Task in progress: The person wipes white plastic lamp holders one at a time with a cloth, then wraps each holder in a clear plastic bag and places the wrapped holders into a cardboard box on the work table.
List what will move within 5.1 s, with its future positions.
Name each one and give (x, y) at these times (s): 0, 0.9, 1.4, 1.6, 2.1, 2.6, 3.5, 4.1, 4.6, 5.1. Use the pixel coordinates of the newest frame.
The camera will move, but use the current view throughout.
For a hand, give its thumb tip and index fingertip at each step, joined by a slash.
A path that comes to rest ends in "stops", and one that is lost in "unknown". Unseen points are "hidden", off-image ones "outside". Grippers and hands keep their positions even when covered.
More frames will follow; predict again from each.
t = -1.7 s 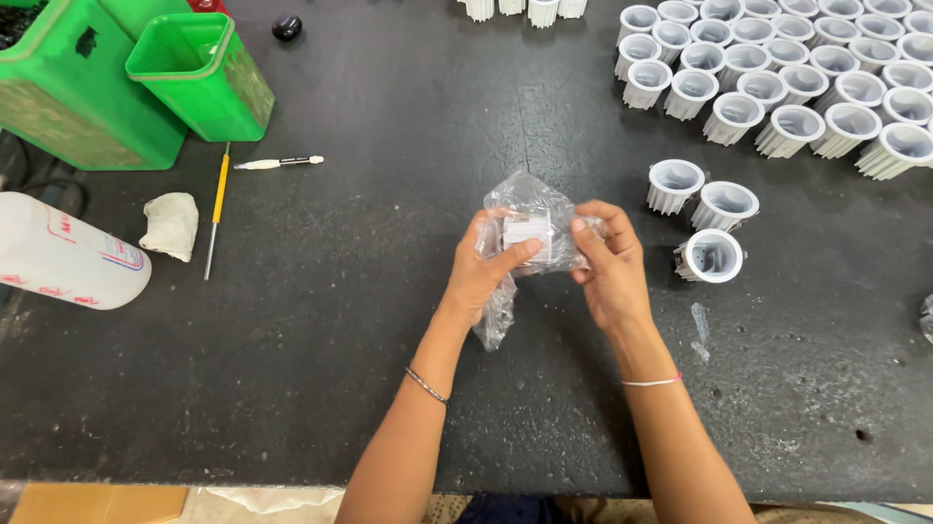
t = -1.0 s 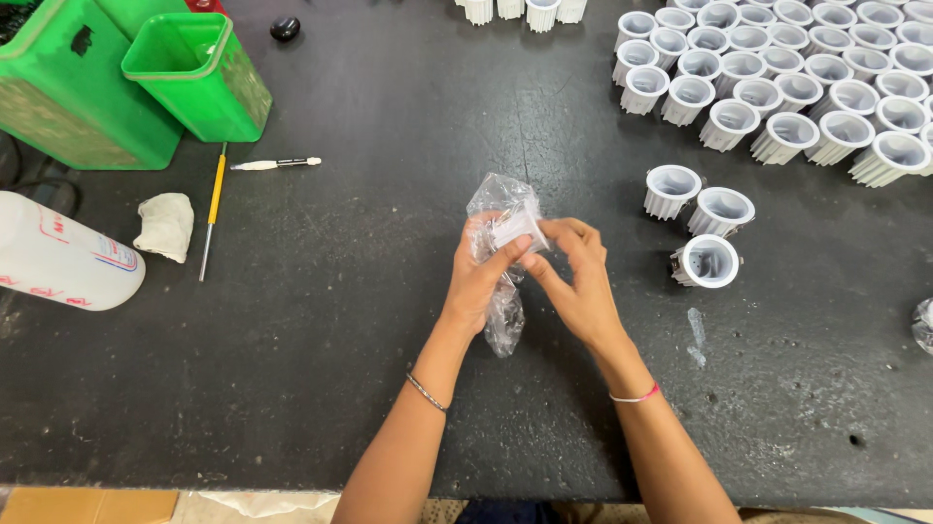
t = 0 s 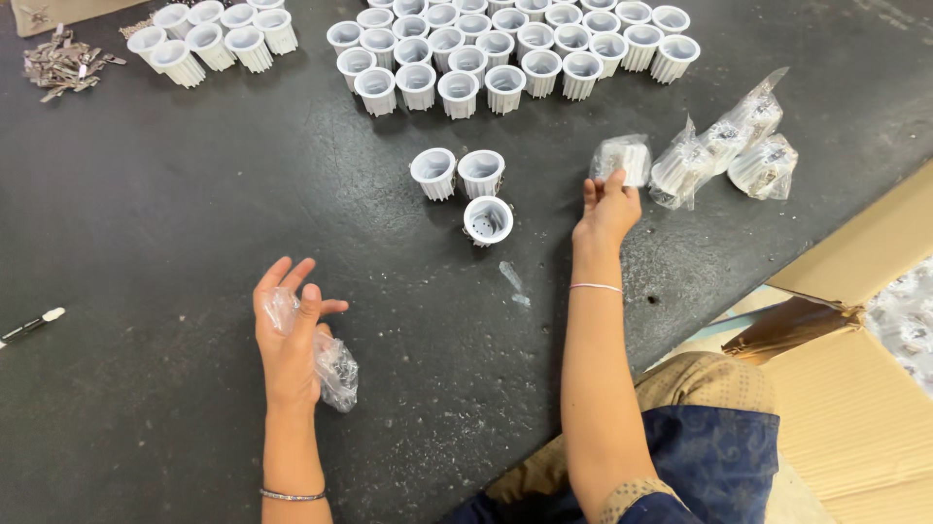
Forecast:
white lamp holder in clear bag: (622, 160) (631, 145) (584, 172) stops
white ribbed lamp holder: (434, 173) (434, 173) (434, 173) (434, 173) (434, 173) (434, 173) (434, 173) (434, 173) (396, 214) (374, 270)
clear plastic bag: (321, 357) (312, 351) (332, 338) (334, 317) (341, 286) (347, 299) (298, 276) (272, 286) (250, 308) (248, 319)
left hand: (311, 288)/(287, 260) (272, 289)/(261, 267) (230, 298)/(266, 249) (241, 293)/(276, 255) (250, 288)/(271, 287) (303, 286)/(263, 268) (214, 297)/(188, 311) (304, 300)/(296, 288) (297, 310)/(282, 265) (303, 309)/(293, 265)
right hand: (624, 166)/(616, 162) (622, 157)/(647, 151) (343, 284)/(332, 253) (347, 301)/(345, 290) (384, 236)/(390, 245) (357, 319)/(334, 275) (357, 313)/(338, 226) (414, 226)/(407, 199) (399, 246)/(393, 230) (385, 241)/(389, 255)

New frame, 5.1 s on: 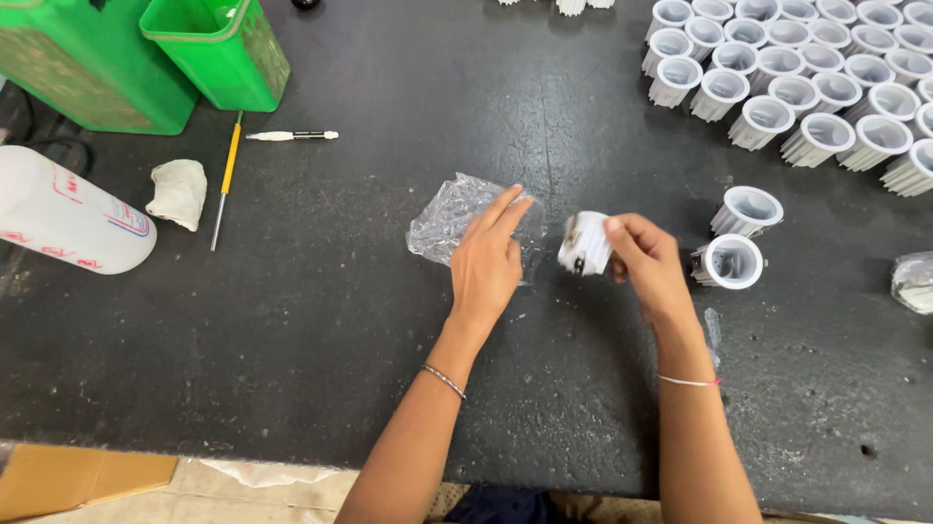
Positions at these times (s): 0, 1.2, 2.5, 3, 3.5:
white ribbed lamp holder: (586, 243) (537, 228) (524, 229) (535, 233) (546, 229)
clear plastic bag: (464, 221) (533, 226) (545, 237) (537, 235) (528, 229)
left hand: (506, 240)/(525, 199) (586, 294)/(612, 257) (549, 241)/(526, 208) (547, 232)/(534, 212) (530, 227)/(546, 209)
right hand: (607, 223)/(598, 237) (559, 252)/(558, 244) (564, 248)/(598, 197) (578, 235)/(579, 214) (539, 270)/(547, 245)

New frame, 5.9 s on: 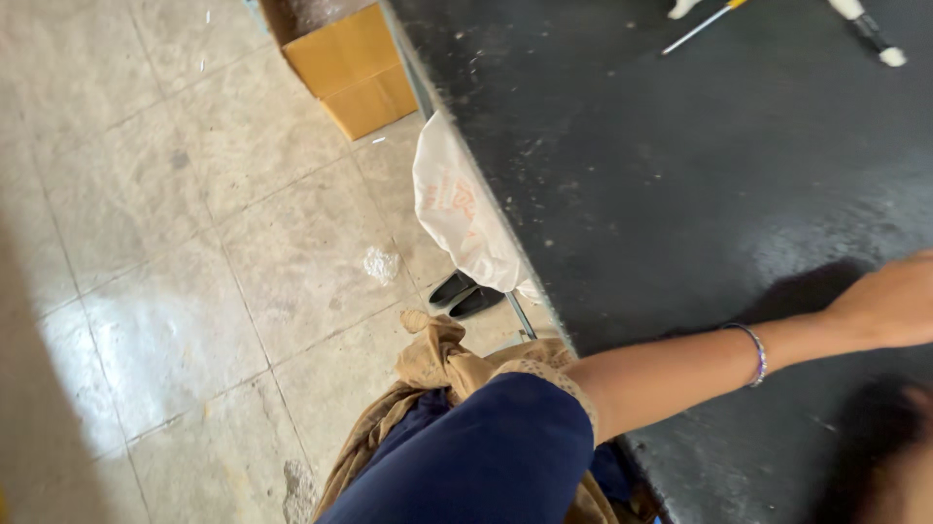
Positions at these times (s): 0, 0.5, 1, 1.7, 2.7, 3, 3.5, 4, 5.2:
white carrier bag with orange print: (461, 204) (461, 204) (456, 200) (455, 211) (439, 296) (437, 291) (451, 264) (478, 236) hidden

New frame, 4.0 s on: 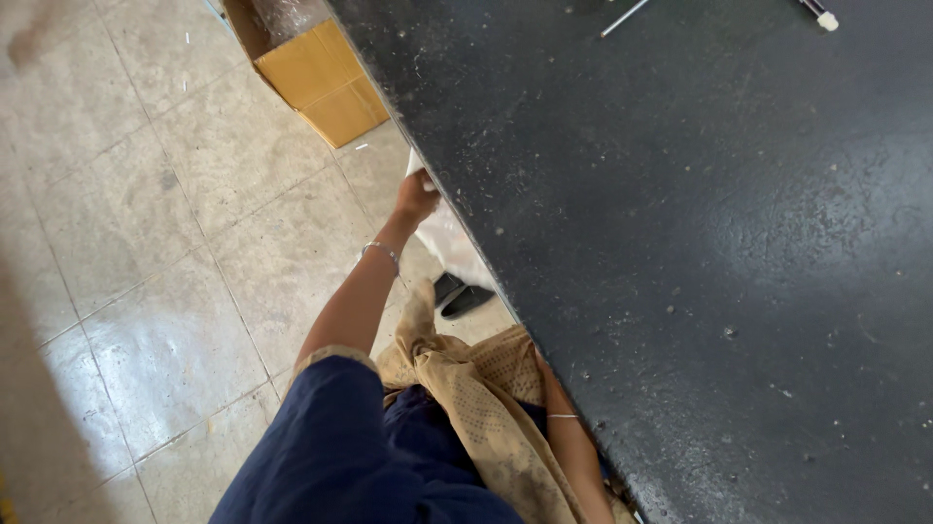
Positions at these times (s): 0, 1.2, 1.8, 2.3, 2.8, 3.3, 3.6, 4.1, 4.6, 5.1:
clear plastic bag: hidden outside outside outside (912, 322) (904, 309) (927, 310) (866, 289) (879, 297) (893, 293)
clear plastic bag: hidden (874, 345) (771, 316) (764, 310) (737, 298) (721, 276) (736, 277) (736, 275) (721, 260) (772, 366)
left hand: (443, 187)/(446, 168) (894, 308)/outside (881, 278)/(881, 287) (881, 259)/(871, 264) (864, 285)/(860, 254) (839, 245)/(832, 244) (838, 229)/(824, 232) (840, 202)/(824, 208) (823, 206)/(800, 197) (877, 365)/(889, 338)
right hand: (530, 334)/(533, 316) outside outside outside (913, 413)/outside (924, 399)/outside outside outside (846, 369)/outside (831, 378)/outside

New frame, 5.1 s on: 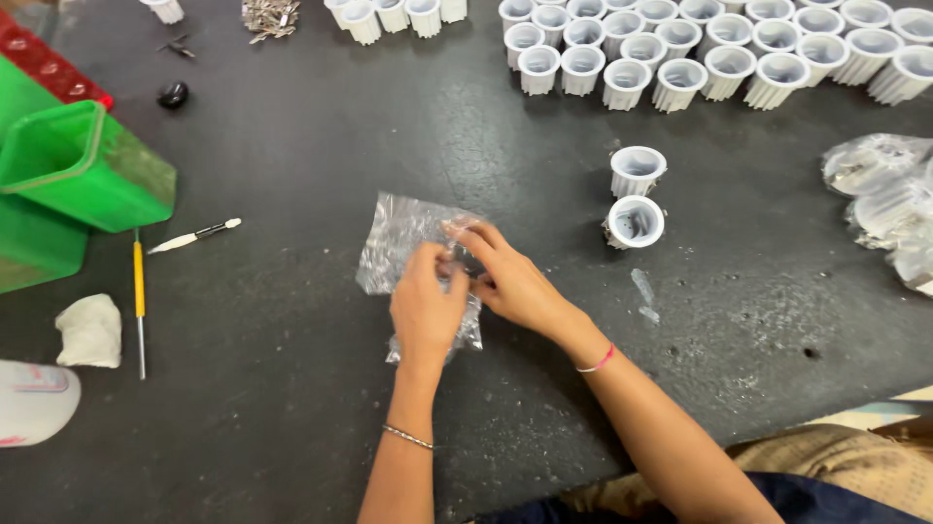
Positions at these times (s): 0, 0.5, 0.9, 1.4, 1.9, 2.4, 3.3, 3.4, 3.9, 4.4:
white ribbed lamp holder: (634, 223) (626, 223) (501, 254) (487, 245) (469, 238) (465, 245) (388, 250) (384, 251) (459, 255) (431, 249)
clear plastic bag: (415, 245) (384, 233) (395, 235) (398, 242) (424, 244) (464, 252) (416, 231) (410, 228) (467, 240) (419, 238)
clear plastic bag: (455, 327) (430, 311) (440, 319) (451, 322) (474, 328) (461, 350) (430, 316) (432, 314) (468, 332) (471, 325)
left hand: (465, 265)/(447, 254) (421, 250)/(407, 244) (431, 257)/(424, 245) (462, 260)/(461, 238) (494, 274)/(498, 259) (481, 283)/(489, 270) (392, 234)/(394, 225) (388, 231)/(387, 223) (471, 250)/(459, 226) (428, 236)/(439, 227)
right hand: (477, 289)/(452, 228) (613, 251)/(630, 223) (522, 238)/(514, 237) (507, 231)/(502, 235) (502, 238)/(492, 238) (493, 238)/(483, 238) (504, 226)/(512, 181) (479, 267)/(508, 177) (513, 217)/(515, 209) (465, 261)/(454, 235)

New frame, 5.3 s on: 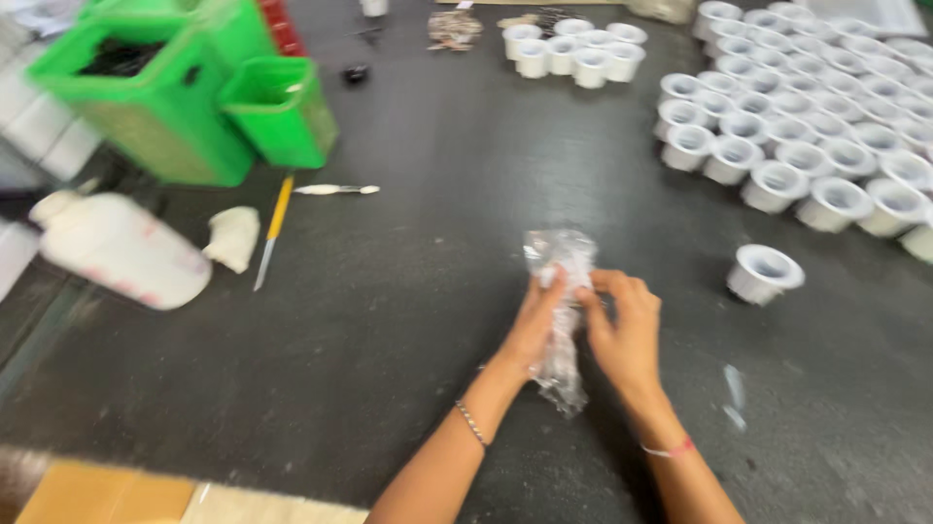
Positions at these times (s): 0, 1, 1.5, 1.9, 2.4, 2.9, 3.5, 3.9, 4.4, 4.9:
white ribbed lamp holder: (566, 269) (903, 301) (913, 326) (932, 347) (932, 367) stops
clear plastic bag: (561, 261) (902, 298) (913, 320) (932, 344) outside stops
clear plastic bag: (560, 371) (557, 310) (551, 296) (551, 296) (552, 294) (559, 270) (558, 268) (567, 271) (587, 293) (577, 280)
left hand: (556, 270)/(567, 263) (521, 254)/(526, 249) (531, 266)/(516, 243) (528, 268)/(513, 245) (524, 265)/(514, 247) (523, 265)/(497, 238) (528, 286)/(549, 272) (584, 320)/(618, 294) (537, 286)/(532, 260) (516, 286)/(515, 283)
right hand: (582, 289)/(590, 281) (925, 290)/(919, 278) (918, 317)/outside outside (601, 287)/(609, 256) (617, 274)/(617, 279) (595, 286)/(622, 272) (569, 304)/(567, 262) (556, 294)/(583, 253) (566, 284)/(603, 239)

